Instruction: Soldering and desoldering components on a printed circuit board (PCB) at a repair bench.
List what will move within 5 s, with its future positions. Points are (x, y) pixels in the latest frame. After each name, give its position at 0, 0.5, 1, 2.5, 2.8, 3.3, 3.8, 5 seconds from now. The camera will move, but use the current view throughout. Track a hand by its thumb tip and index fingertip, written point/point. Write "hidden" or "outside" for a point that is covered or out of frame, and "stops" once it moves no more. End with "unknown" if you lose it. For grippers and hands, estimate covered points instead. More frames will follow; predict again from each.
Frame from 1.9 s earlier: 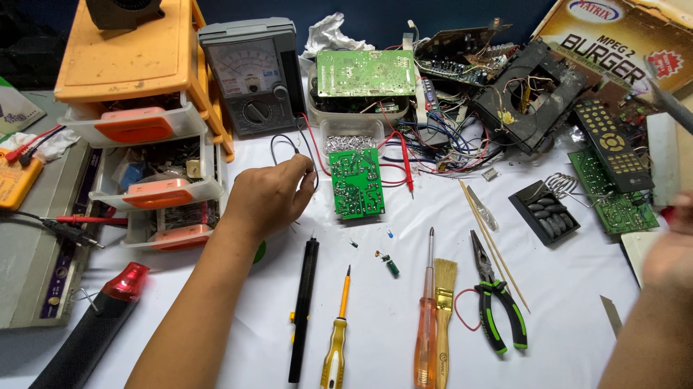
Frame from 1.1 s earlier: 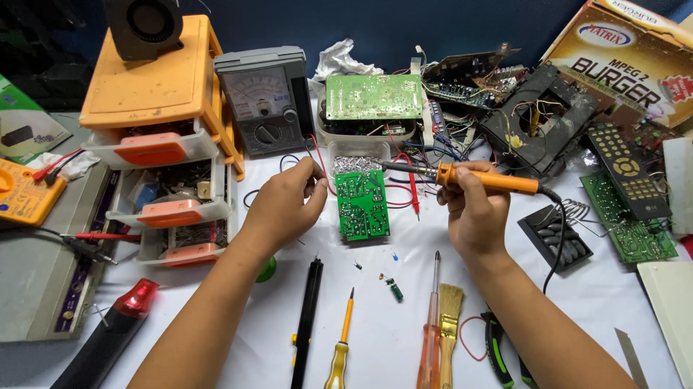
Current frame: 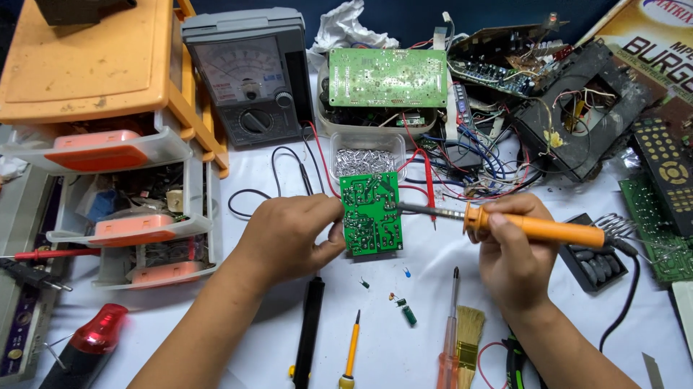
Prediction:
orange-handled soldering iron: (500, 224) (484, 244) (477, 244) (476, 244) (477, 244) (474, 247) (479, 242) (479, 242)
left hand: (335, 220)/(336, 223) (314, 201)/(312, 199) (304, 194)/(301, 192) (299, 191)/(298, 188) (299, 190)/(298, 188) (299, 190)/(297, 190) (299, 191)/(294, 189) (296, 379)/(316, 353)
right hand: (494, 216)/(490, 211) (479, 239)/(478, 235) (473, 240)/(472, 235) (471, 239)/(470, 235) (473, 239)/(472, 235) (469, 242)/(468, 236) (480, 238)/(476, 231) (476, 240)/(472, 233)

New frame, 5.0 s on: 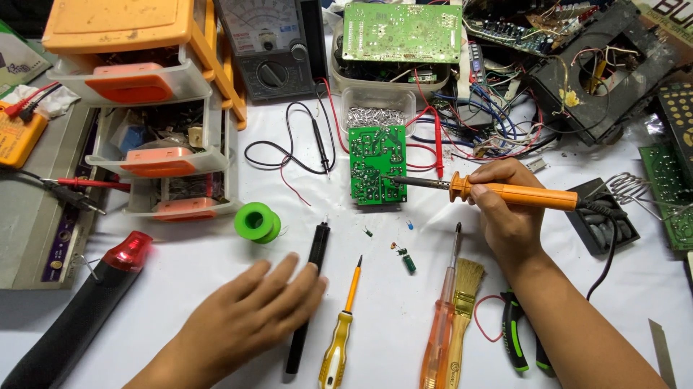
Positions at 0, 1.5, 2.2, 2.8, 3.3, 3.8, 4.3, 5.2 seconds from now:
black and yellow desoldering pump: (307, 297) (301, 116) (310, 132) (312, 134) (316, 137) (317, 140) (319, 142) (326, 159)
left hand: (297, 300)/(317, 280) (313, 126)/(323, 99) (326, 143)/(328, 117) (325, 146)/(324, 118) (329, 151)/(329, 123) (333, 154)/(332, 126) (338, 156)/(332, 122) (345, 170)/(341, 140)

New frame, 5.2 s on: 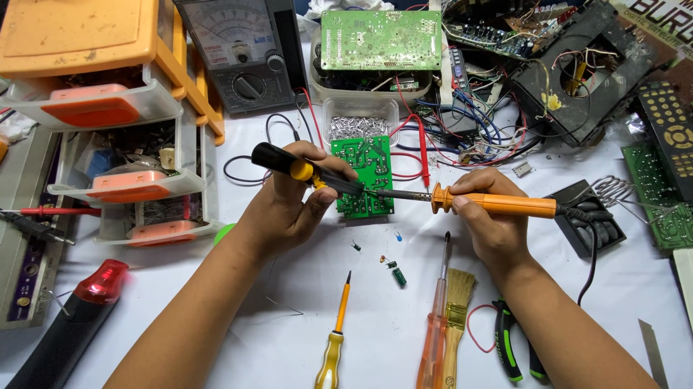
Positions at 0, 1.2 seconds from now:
black and yellow desoldering pump: (309, 173) (269, 44)
left hand: (327, 189)/(322, 157) (156, 23)/(280, 48)

